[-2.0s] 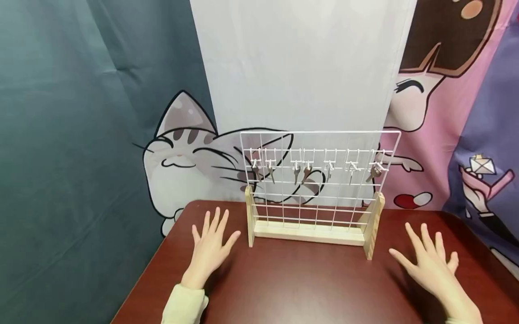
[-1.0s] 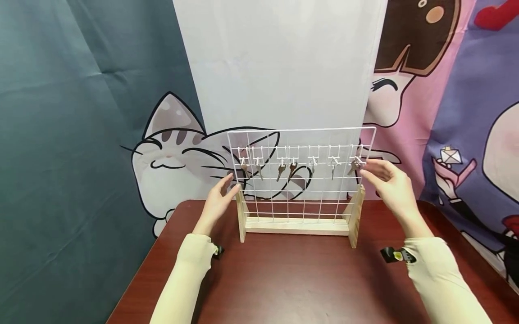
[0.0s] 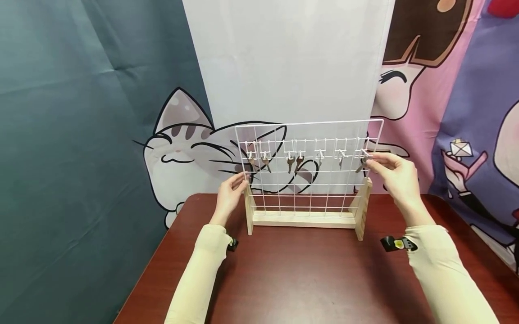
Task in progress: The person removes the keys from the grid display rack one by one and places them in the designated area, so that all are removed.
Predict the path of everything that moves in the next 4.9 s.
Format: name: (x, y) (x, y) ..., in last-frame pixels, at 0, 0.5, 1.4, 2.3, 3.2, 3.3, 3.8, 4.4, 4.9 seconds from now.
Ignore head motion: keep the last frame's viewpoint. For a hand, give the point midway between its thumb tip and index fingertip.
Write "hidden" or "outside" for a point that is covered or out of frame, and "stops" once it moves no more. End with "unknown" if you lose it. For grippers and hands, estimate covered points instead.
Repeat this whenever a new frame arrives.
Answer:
silver metal key: (362, 165) (375, 161) (332, 183) (270, 232) (258, 263) stops
right hand: (369, 158) (382, 153) (337, 176) (270, 227) (255, 257) (256, 259) stops

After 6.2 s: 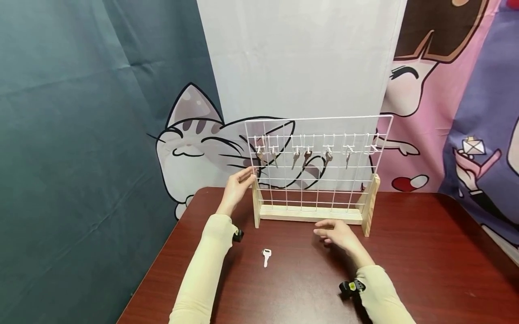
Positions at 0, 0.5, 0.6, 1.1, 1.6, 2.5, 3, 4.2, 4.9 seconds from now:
silver metal key: (348, 159) (348, 159) (348, 159) (348, 159) (345, 159) (357, 159) (364, 160) (299, 208) (288, 238)
right hand: (315, 230) (338, 198) (343, 191) (354, 167) (346, 157) (359, 154) (365, 155) (298, 203) (286, 234)

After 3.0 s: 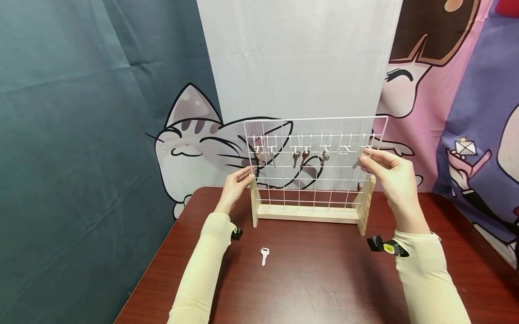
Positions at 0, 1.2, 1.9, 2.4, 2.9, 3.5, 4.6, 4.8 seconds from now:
silver metal key: (360, 159) (297, 206) (286, 236) (282, 249) (280, 252) stops
right hand: (361, 154) (296, 202) (284, 233) (282, 246) (280, 252) (280, 254) (284, 248) (290, 247)

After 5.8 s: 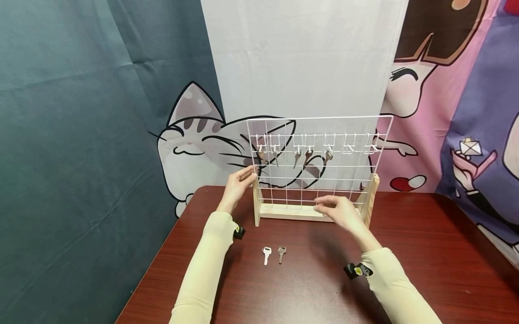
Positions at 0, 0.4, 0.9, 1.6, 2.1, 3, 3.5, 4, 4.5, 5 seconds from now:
silver metal key: (328, 157) (328, 157) (328, 158) (335, 160) (340, 159) (327, 193) (317, 218) (309, 241) (303, 249) (303, 253)
right hand: (314, 205) (329, 174) (328, 157) (337, 157) (342, 157) (329, 188) (318, 213) (307, 237) (302, 248) (303, 251)

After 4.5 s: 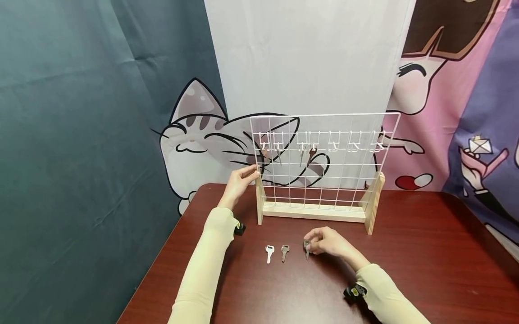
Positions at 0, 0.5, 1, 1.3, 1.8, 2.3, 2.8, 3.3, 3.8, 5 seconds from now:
right hand: (305, 247) (306, 251) (304, 252) (304, 253) (310, 249) (318, 243) (325, 234) (329, 227) (331, 206) (317, 163)

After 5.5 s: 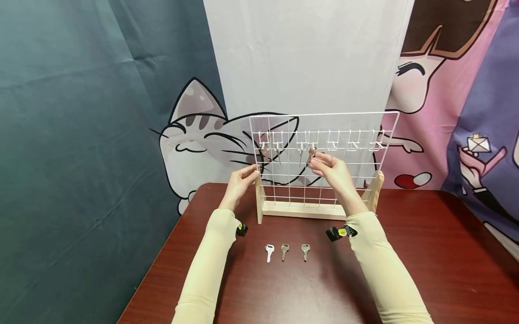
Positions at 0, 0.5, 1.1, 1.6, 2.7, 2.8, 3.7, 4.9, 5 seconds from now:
silver metal key: (311, 154) (312, 154) (311, 162) (315, 162) (337, 167) (339, 171) (353, 193) (332, 239) (331, 240)
right hand: (313, 157) (310, 155) (312, 159) (314, 164) (340, 168) (341, 167) (352, 187) (330, 237) (328, 239)

